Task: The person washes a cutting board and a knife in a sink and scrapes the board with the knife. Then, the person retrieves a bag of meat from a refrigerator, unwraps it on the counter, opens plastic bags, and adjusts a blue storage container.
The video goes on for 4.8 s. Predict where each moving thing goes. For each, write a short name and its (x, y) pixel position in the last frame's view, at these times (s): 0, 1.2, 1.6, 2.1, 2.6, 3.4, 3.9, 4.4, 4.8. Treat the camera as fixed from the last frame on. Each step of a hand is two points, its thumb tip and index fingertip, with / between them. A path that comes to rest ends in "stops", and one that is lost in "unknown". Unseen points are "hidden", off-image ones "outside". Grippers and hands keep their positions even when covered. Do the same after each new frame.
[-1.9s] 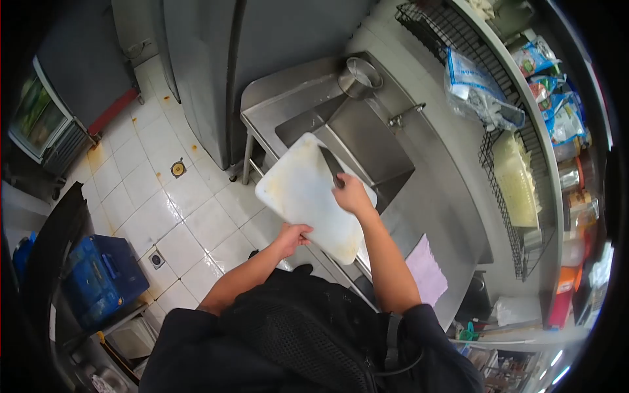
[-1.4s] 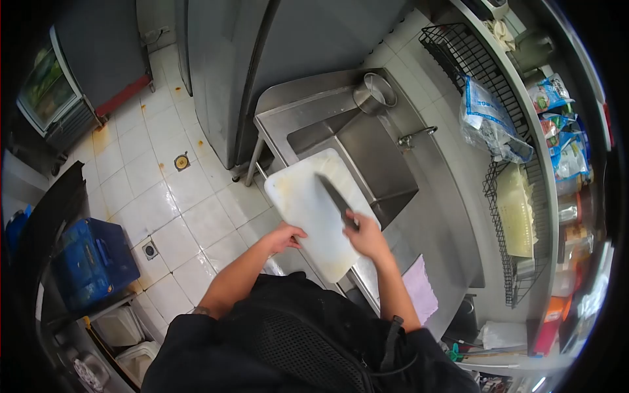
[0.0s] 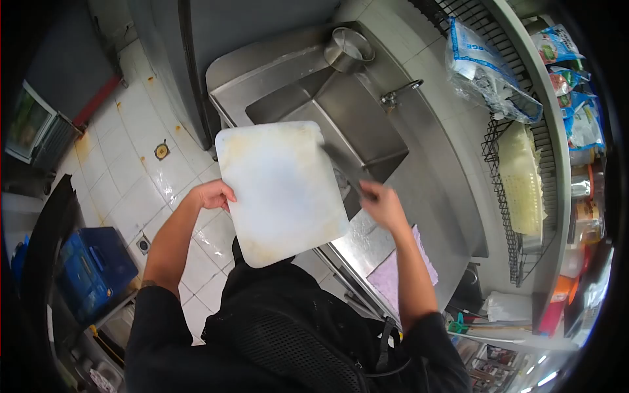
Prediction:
white cutting board: (281, 190) (292, 184) (287, 189) (286, 185) (284, 189) (266, 185) (275, 173) (271, 181) (266, 181)
cleaver knife with dark handle: (347, 170) (349, 251) (341, 179) (349, 250) (348, 227) (330, 235) (326, 228) (346, 256) (331, 183)
left hand: (234, 196)/(247, 188) (257, 229)/(250, 220) (253, 235)/(247, 221) (239, 219)/(237, 209) (238, 219)/(238, 213) (206, 190)/(209, 185) (248, 223)/(248, 214) (237, 235)/(240, 227) (218, 230)/(222, 223)
right hand: (366, 200)/(364, 180) (355, 290)/(359, 270) (347, 204)/(352, 188) (358, 287)/(362, 266) (351, 262)/(359, 244) (339, 274)/(343, 254) (333, 263)/(337, 245) (358, 293)/(363, 274) (341, 214)/(345, 195)

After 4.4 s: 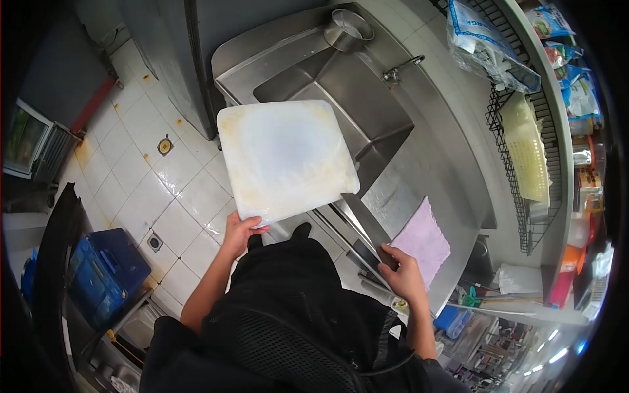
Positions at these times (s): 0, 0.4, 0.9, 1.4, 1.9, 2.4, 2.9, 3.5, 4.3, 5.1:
white cutting board: (287, 158) (283, 158) (284, 155) (297, 148) (303, 150) (305, 151) (305, 152) (305, 150) (301, 141) (348, 122)
cleaver knife with dark handle: (369, 225) (347, 156) (345, 128) (373, 201) (369, 208) (370, 138) (377, 201) (370, 133) (354, 203) (401, 199)
left hand: (257, 215)/(258, 207) (237, 211)/(240, 204) (239, 209)/(243, 202) (238, 184)/(243, 179) (241, 179)/(244, 176) (243, 179)/(245, 177) (243, 182)/(245, 180) (241, 181)/(245, 177) (308, 188)/(307, 186) (314, 171)/(313, 163)
right hand: (383, 261)/(386, 242) (360, 185)/(362, 166) (357, 148)/(358, 136) (389, 228)/(389, 211) (379, 246)/(381, 229) (375, 155)/(378, 148) (386, 233)/(390, 217) (378, 151)/(380, 143) (369, 239)/(368, 220) (397, 217)/(404, 202)

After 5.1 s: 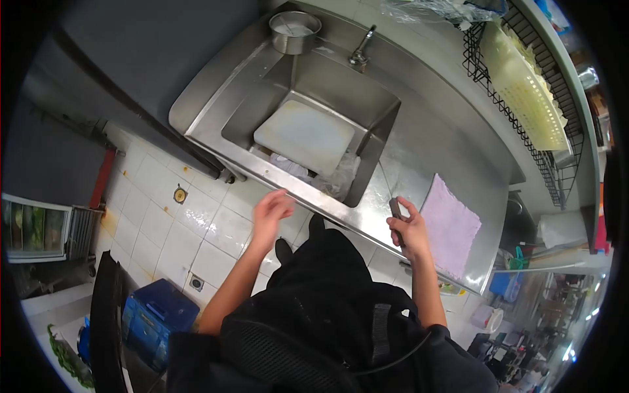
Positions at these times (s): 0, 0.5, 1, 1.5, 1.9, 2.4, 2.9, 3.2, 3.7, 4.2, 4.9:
white cutting board: (306, 136) (308, 119) (309, 115) (310, 124) (265, 186) (259, 200) (268, 191) (266, 184) (269, 182) (274, 179) (270, 184)
cleaver knife with dark handle: (391, 196) (405, 185) (406, 165) (409, 166) (365, 221) (295, 150) (301, 140) (351, 216) (327, 158) (311, 127) (299, 143)
left hand: (285, 199)/(285, 189) (325, 153)/(322, 156) (330, 137)/(324, 148) (308, 140)/(306, 143) (262, 234)/(267, 232) (262, 251)/(266, 245) (275, 243)/(280, 238) (277, 232)/(282, 227) stops
right hand: (389, 219)/(398, 197) (411, 217)/(416, 203) (416, 198)/(419, 188) (409, 199)/(418, 182) (390, 255)/(390, 232) (318, 172)/(318, 153) (321, 162)/(320, 144) (377, 242)/(372, 219) (350, 173)/(347, 155) (328, 143)/(330, 132) (315, 162)/(319, 151)

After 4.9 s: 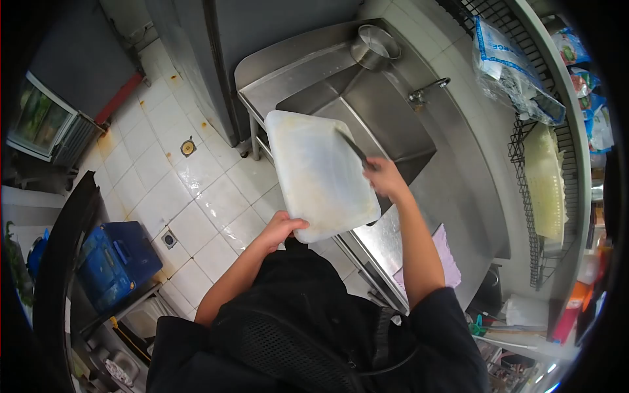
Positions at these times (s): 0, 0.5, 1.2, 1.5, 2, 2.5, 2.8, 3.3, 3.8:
white cutting board: (321, 175) (322, 173) (322, 174) (323, 173) (323, 172) (315, 175) (313, 182) (307, 196) (406, 251)
cleaver knife with dark handle: (356, 150) (353, 146) (348, 141) (372, 242) (352, 169) (353, 141) (367, 194) (363, 146) (475, 295)
right hand: (365, 173)/(368, 164) (361, 166)/(366, 153) (353, 165)/(357, 157) (398, 274)/(395, 252) (367, 195)/(367, 179) (351, 160)/(358, 151) (372, 231)/(377, 212) (362, 167)/(366, 161) (451, 316)/(462, 309)

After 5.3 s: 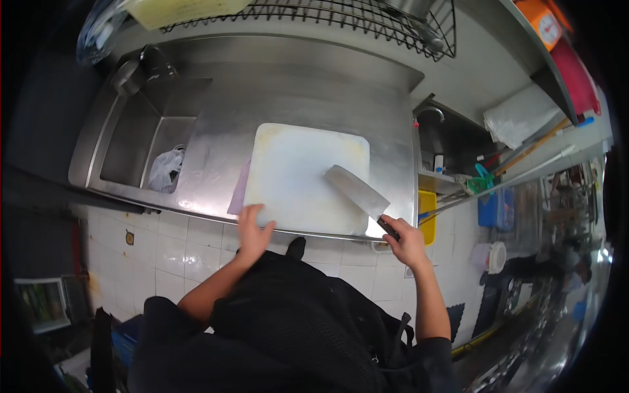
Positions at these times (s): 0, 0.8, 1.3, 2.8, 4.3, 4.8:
cleaver knife with dark handle: (363, 197) (179, 121) (161, 133) (149, 115) (138, 124) (131, 110)
green soapy sponge: hidden hidden hidden hidden (158, 131) (138, 124)
left hand: (272, 220)/(261, 204) (186, 207)/(176, 198) (149, 96)/(147, 86) (163, 99)/(169, 102) (155, 119)/(159, 122) (136, 123)/(142, 120)
right hand: (388, 235)/(387, 215) (206, 133)/(197, 121) (164, 148)/(168, 135) (148, 137)/(151, 122) (144, 138)/(142, 127) (131, 124)/(138, 118)

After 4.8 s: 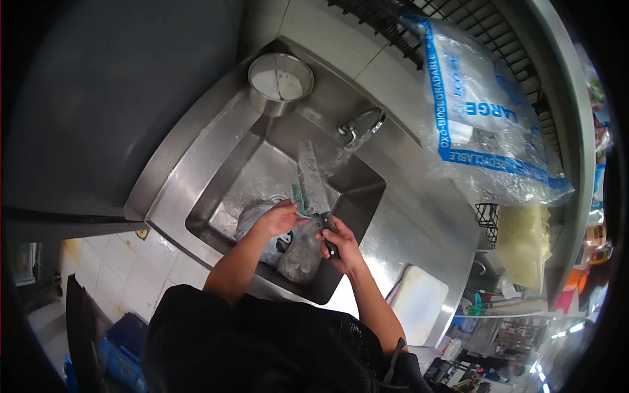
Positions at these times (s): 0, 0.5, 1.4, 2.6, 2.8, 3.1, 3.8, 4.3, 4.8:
cleaver knife with dark handle: (314, 191) (324, 201) (329, 180) (337, 182) (337, 182) (329, 191) (325, 220) (322, 242) (329, 258)
green soapy sponge: (300, 201) (267, 158) (285, 92) hidden hidden hidden hidden hidden hidden
metal faucet handle: (345, 130) (345, 130) (345, 130) (345, 130) (345, 130) (345, 130) (341, 121) (338, 116) (346, 109)
left hand: (297, 198)/(306, 196) (269, 149)/(270, 151) (303, 97)/(278, 80) (336, 166)/(337, 168) (337, 166)/(334, 165) (350, 152)/(343, 153) (336, 136)/(334, 138) (356, 120)/(349, 127) (366, 131)/(366, 139)
right hand: (325, 229)/(324, 213) (348, 238)/(344, 223) (336, 212)/(341, 192) (339, 219)/(348, 201) (339, 215)/(345, 201) (330, 191)/(326, 202) (320, 223)/(320, 217) (328, 273)/(331, 256) (331, 290)/(332, 272)

